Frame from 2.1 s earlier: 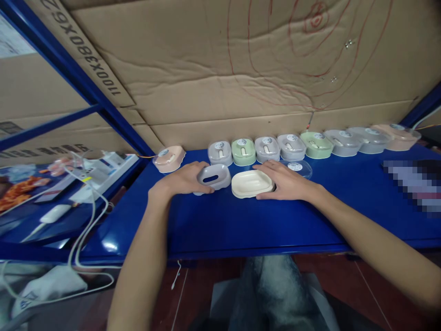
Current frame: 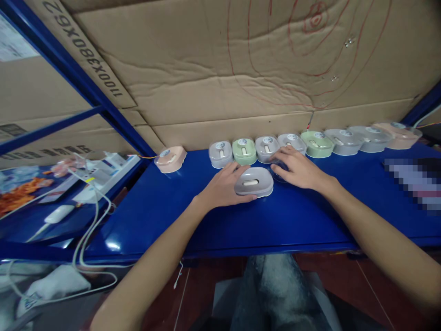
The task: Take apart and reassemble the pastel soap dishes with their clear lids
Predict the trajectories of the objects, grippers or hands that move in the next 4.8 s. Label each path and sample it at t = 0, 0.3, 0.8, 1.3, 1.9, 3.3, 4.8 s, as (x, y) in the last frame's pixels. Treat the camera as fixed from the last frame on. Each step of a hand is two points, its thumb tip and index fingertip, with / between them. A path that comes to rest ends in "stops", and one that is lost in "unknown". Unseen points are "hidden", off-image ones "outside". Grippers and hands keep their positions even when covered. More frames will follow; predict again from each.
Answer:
lavender soap dish tray: (254, 181) (254, 181) (256, 181) (254, 181) (260, 182) (265, 183) (187, 175)
white soap dish base: (258, 195) (259, 195) (260, 195) (256, 195) hidden (269, 195) hidden
clear lid with sticker: (284, 171) (284, 170) (285, 169) (284, 160) (261, 177) (267, 175) (185, 170)
left hand: (257, 199)/(254, 168) (257, 199)/(253, 169) (260, 200)/(254, 166) (250, 199)/(249, 162) (263, 198)/(255, 157) (265, 194)/(263, 163) (200, 180)/(177, 173)
right hand: (271, 166)/(267, 165) (276, 173)/(271, 166) (282, 182)/(271, 165) (278, 170)/(270, 154) (257, 190)/(247, 170) (266, 161)/(265, 164) (269, 153)/(264, 164)

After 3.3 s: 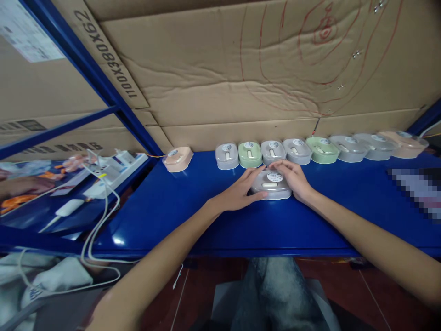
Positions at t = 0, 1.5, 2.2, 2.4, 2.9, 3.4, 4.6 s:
lavender soap dish tray: (271, 186) (196, 175) (208, 156) stops
clear lid with sticker: (273, 178) (193, 170) (207, 150) stops
peach soap dish tray: (178, 160) (178, 160) (178, 160) (178, 160) (181, 157) hidden (270, 185)
clear lid with sticker: (176, 154) (176, 154) (176, 154) (176, 154) (179, 151) hidden (267, 178)
left hand: (271, 197)/(269, 167) (206, 180)/(184, 173) (213, 154)/(202, 153) (212, 153)/(199, 153) (189, 162)/(178, 151) unknown

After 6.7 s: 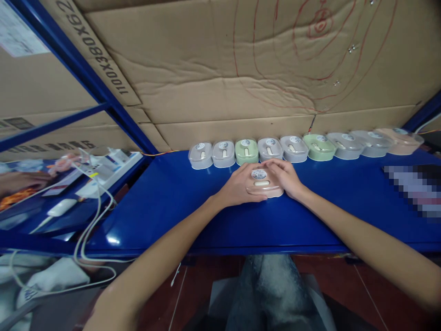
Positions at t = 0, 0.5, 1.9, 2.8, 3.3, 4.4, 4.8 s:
right hand: (265, 163)/(261, 166) (265, 163)/(261, 166) (265, 163)/(261, 167) (258, 181)/(256, 167) (264, 198)/(254, 167) (263, 196)/(254, 168) (263, 194)/(254, 168)

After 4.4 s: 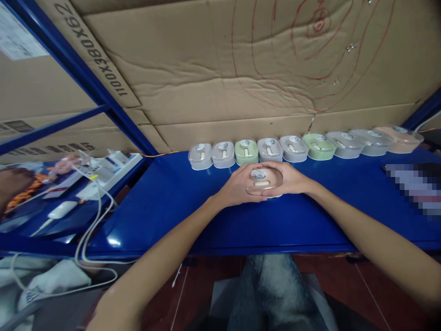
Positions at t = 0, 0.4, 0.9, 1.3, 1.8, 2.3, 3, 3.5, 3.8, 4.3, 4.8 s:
clear lid with sticker: (263, 177) (263, 177) (264, 176) (268, 169) (304, 164) (305, 170) (302, 172) (307, 172) stops
left hand: (267, 200)/(265, 167) (268, 201)/(266, 167) (269, 200)/(266, 164) (269, 199)/(258, 154) (266, 199)/(260, 164) (266, 198)/(261, 164) (266, 198)/(261, 164) (263, 201)/(262, 163) (262, 200)/(262, 163) (262, 200)/(259, 162) (263, 201)/(256, 158)
right hand: (263, 196)/(253, 168) (263, 194)/(254, 168) (262, 194)/(254, 167) (268, 187)/(261, 159) (305, 176)/(293, 157) (311, 183)/(297, 161) (309, 184)/(295, 161) (275, 179)/(268, 158) (261, 198)/(251, 173) (261, 195)/(251, 174) (263, 196)/(255, 174)

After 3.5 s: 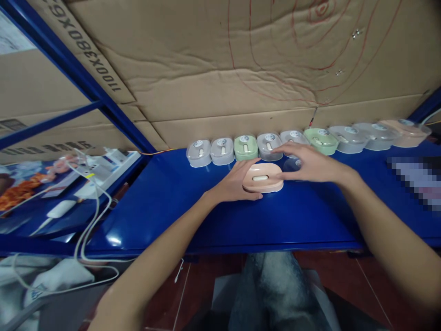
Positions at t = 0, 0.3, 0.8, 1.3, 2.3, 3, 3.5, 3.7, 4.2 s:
peach soap dish tray: (263, 177) (263, 177) (263, 177) (264, 174) (279, 144) (277, 146) (284, 141) (274, 167) (271, 191)
white soap dish base: (269, 190) hidden hidden hidden (263, 179) (263, 179) (264, 178) (264, 181) (258, 168)
left hand: (264, 198)/(262, 159) (262, 197)/(262, 159) (262, 197)/(259, 158) (264, 198)/(256, 154) (240, 190)/(216, 177) (240, 169)/(231, 179) (260, 191)/(261, 176) (259, 190)/(261, 174) (253, 176)/(258, 169)
right hand: (276, 176)/(268, 154) (261, 195)/(251, 170) (262, 192)/(251, 171) (263, 192)/(254, 170) (277, 151)/(275, 142) (274, 155)/(276, 146) (292, 141)/(284, 146) (286, 164)/(275, 164) (278, 205)/(262, 185)

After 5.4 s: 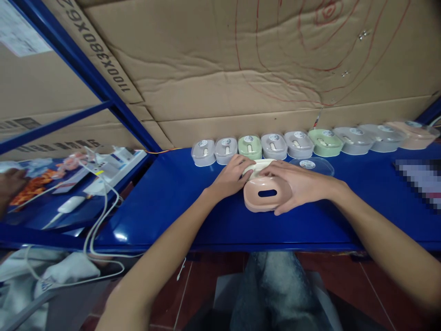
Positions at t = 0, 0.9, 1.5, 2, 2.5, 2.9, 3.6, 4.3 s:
peach soap dish tray: (267, 193) (276, 162) (270, 170) (267, 173) (266, 174) (265, 175) (265, 176) hidden
white soap dish base: (260, 166) (266, 183) (264, 187) (266, 189) (265, 190) hidden hidden hidden
clear lid with sticker: (313, 167) (313, 167) (313, 167) (313, 167) (313, 167) (313, 167) (313, 167) (304, 168)
left hand: (253, 171)/(257, 166) (252, 178)/(259, 168) (242, 160)/(250, 156) (266, 191)/(265, 160) stops
right hand: (275, 217)/(257, 181) (277, 181)/(273, 148) (270, 185)/(265, 162) (267, 190)/(261, 169) (266, 191)/(260, 170) (267, 191)/(259, 172) (268, 194)/(257, 168) (302, 185)/(293, 160)

